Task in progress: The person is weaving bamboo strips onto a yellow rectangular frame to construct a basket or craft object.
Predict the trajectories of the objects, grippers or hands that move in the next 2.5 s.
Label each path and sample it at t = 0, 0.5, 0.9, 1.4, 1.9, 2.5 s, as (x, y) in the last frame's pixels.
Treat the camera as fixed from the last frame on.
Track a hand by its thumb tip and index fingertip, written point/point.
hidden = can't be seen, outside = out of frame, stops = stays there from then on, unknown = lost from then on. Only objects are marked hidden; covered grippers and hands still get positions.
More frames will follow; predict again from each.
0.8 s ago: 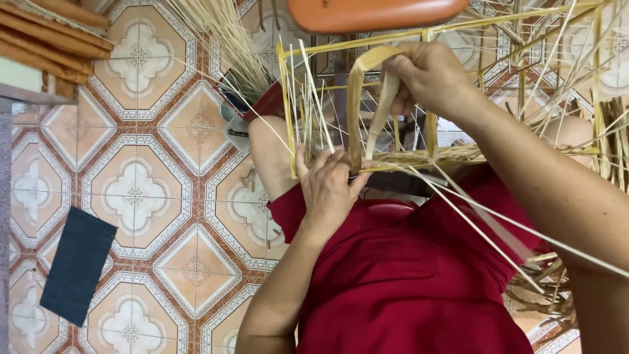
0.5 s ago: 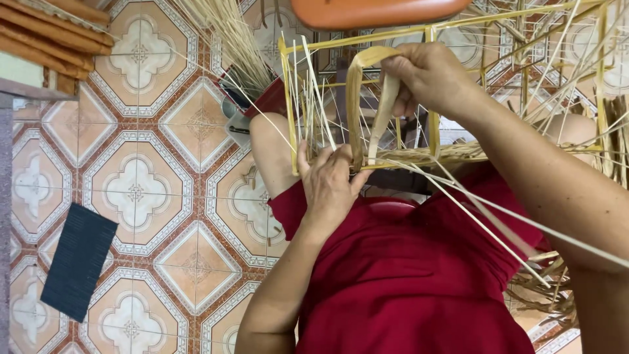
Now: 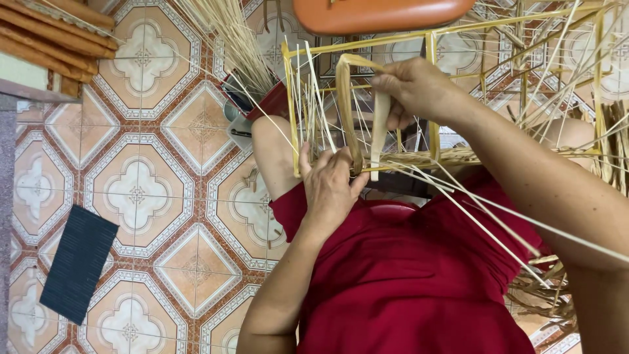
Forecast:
flat tan weaving strip: (352, 61) (355, 69) (359, 83) (358, 84) (368, 142) (388, 272)
left hand: (367, 172)/(349, 154) (355, 162)/(351, 163) (358, 162)/(352, 148) (355, 161)/(348, 151) stops
right hand: (379, 78)/(375, 87) (461, 93)/(457, 83) (439, 274)/(418, 241) (444, 262)/(429, 240) (375, 218)/(375, 210) (385, 227)/(361, 213)

